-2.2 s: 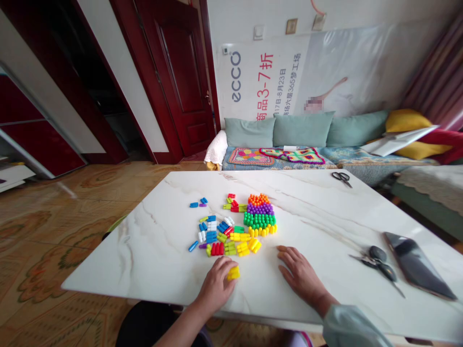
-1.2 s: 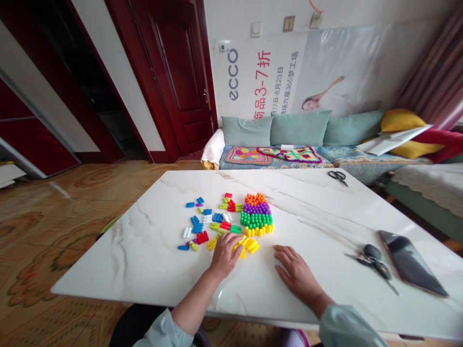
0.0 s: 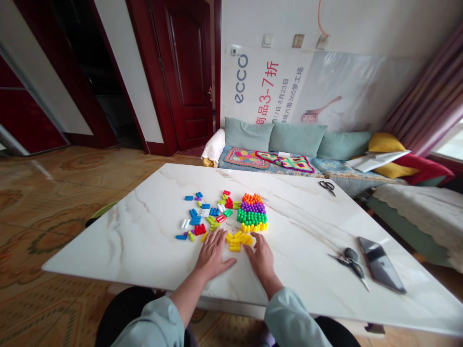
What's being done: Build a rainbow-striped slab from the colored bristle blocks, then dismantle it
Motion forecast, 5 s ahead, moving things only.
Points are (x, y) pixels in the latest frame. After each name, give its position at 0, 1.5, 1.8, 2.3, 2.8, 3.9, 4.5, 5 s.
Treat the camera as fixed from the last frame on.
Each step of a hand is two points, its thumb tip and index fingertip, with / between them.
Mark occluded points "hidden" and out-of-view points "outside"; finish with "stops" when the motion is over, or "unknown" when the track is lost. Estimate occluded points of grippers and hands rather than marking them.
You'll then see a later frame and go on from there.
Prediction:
yellow block: (247, 240) (271, 235) (267, 230) stops
yellow block: (234, 246) (234, 246) (234, 246) (234, 246) (238, 251) (259, 256) (258, 255) (257, 251)
right hand: (248, 244)/(251, 235) (270, 237)/(273, 234) (266, 234)/(268, 229) (240, 250)/(234, 236) (237, 255)/(234, 253) (262, 249)/(258, 249) (259, 260)/(256, 248) (257, 253)/(257, 242)

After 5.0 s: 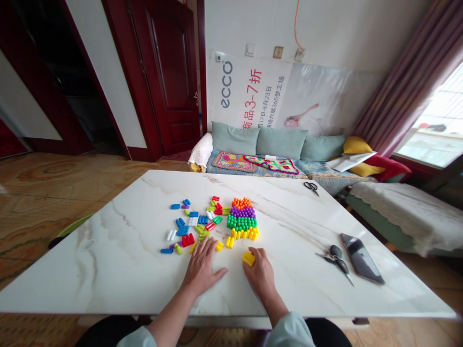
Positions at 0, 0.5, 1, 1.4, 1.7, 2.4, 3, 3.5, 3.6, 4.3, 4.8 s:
yellow block: (248, 258) (255, 247) (247, 242) (245, 237) (245, 237) (245, 237) (245, 237) (245, 237) (245, 237) hidden hidden
yellow block: (230, 242) (230, 242) (230, 242) (230, 242) (230, 242) hidden hidden (251, 249) (250, 250) (237, 250) (237, 243)
right hand: (249, 260)/(248, 248) (252, 248)/(256, 244) (249, 246)/(253, 244) (245, 251)/(244, 246) (243, 251)/(243, 243) (235, 262)/(234, 260) (244, 256)/(239, 257) (251, 253)/(250, 243) (252, 254)/(251, 246) (242, 248)/(234, 243) (238, 260)/(232, 252)

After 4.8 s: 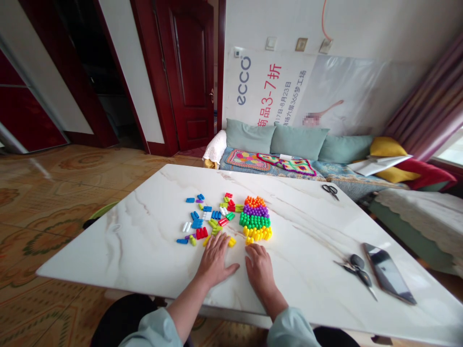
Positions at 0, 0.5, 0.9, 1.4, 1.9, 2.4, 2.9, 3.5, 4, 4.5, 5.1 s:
yellow block: (232, 242) (232, 242) (232, 246) (250, 247) (240, 241) (237, 235) (241, 231) stops
yellow block: (206, 241) (206, 241) (206, 241) (206, 241) (206, 241) (206, 241) (206, 241) (206, 241) (213, 245) (235, 266) (240, 263)
left hand: (235, 264)/(231, 238) (233, 263)/(231, 236) (229, 263)/(229, 236) (235, 265)/(231, 235) (234, 263)/(231, 236) (232, 263)/(231, 235) (233, 263)/(231, 235) (232, 262)/(231, 236) (217, 246)/(208, 231) (235, 258)/(237, 263) (238, 266)/(240, 265)
right hand: (250, 258)/(244, 249) (239, 248)/(233, 238) (239, 247)/(232, 243) (251, 250)/(249, 247) (240, 255)/(235, 256) (234, 247)/(226, 241) (238, 245)/(232, 234) (237, 273)/(232, 255) (238, 273)/(233, 255) (238, 271)/(233, 261) (245, 266)/(242, 267)

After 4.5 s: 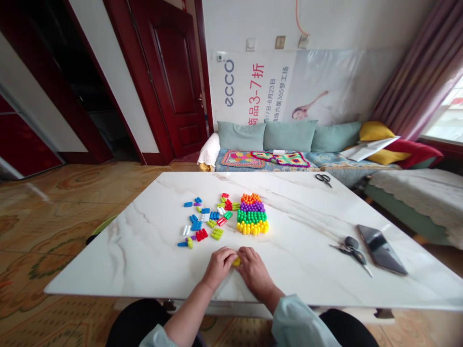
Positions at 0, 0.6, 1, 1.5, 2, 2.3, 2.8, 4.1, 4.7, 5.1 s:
yellow block: (236, 261) (239, 258) (237, 236) (239, 229) (240, 229) (240, 229) (240, 229) hidden hidden hidden
lime green block: (216, 233) (216, 233) (216, 233) (216, 233) (217, 231) (223, 238) (242, 253) (255, 248) (265, 237) (263, 236)
left hand: (235, 254)/(237, 258) (239, 261)/(240, 260) (234, 237)/(238, 234) (235, 234)/(236, 224) (220, 243)/(225, 230) (223, 244)/(229, 245) (236, 251)/(241, 249) (234, 253)/(239, 248) stops
right hand: (239, 266)/(234, 257) (245, 260)/(242, 261) (247, 260)/(243, 257) (247, 260)/(243, 258) (247, 259)/(243, 260) (247, 259)/(243, 260) (245, 257)/(242, 246) (252, 251)/(251, 247) (270, 237)/(268, 238) (267, 237)/(265, 236)

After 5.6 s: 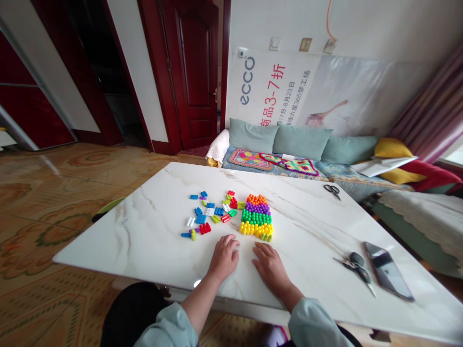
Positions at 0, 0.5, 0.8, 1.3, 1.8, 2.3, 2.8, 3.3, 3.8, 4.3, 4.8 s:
lime green block: (241, 205) (241, 205) (241, 205) (240, 216) (238, 230) (246, 246) (251, 239) (256, 236) stops
left hand: (236, 252)/(241, 247) (235, 250)/(241, 246) (237, 218)/(241, 211) (241, 207)/(246, 203) (234, 226)/(236, 223) (242, 246)/(248, 243) (248, 249)/(251, 250) (252, 250)/(258, 243) (251, 245)/(257, 243) (230, 201)/(233, 192) (229, 206)/(230, 196)
right hand: (256, 258)/(253, 249) (255, 260)/(250, 250) (255, 260)/(250, 250) (255, 260)/(250, 250) (254, 260)/(251, 250) (262, 256)/(260, 256) stops

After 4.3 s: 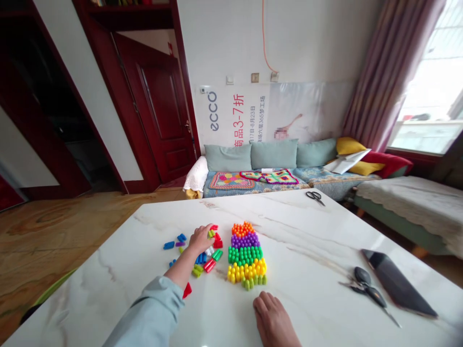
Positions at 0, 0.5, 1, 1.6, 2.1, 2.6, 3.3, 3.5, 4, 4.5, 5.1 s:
lime green block: hidden hidden hidden (206, 237) (217, 295) (220, 294) (228, 290) (231, 289) (235, 287) (237, 281) (238, 282)
left hand: (212, 239)/(214, 226) (213, 244)/(213, 231) (211, 242)/(208, 236) (202, 240)/(205, 232) (212, 286)/(215, 276) (217, 301)/(219, 289) (224, 296)/(229, 297) (228, 296)/(233, 288) (232, 293)/(231, 287) (237, 299)/(240, 291) (235, 297)/(237, 290)

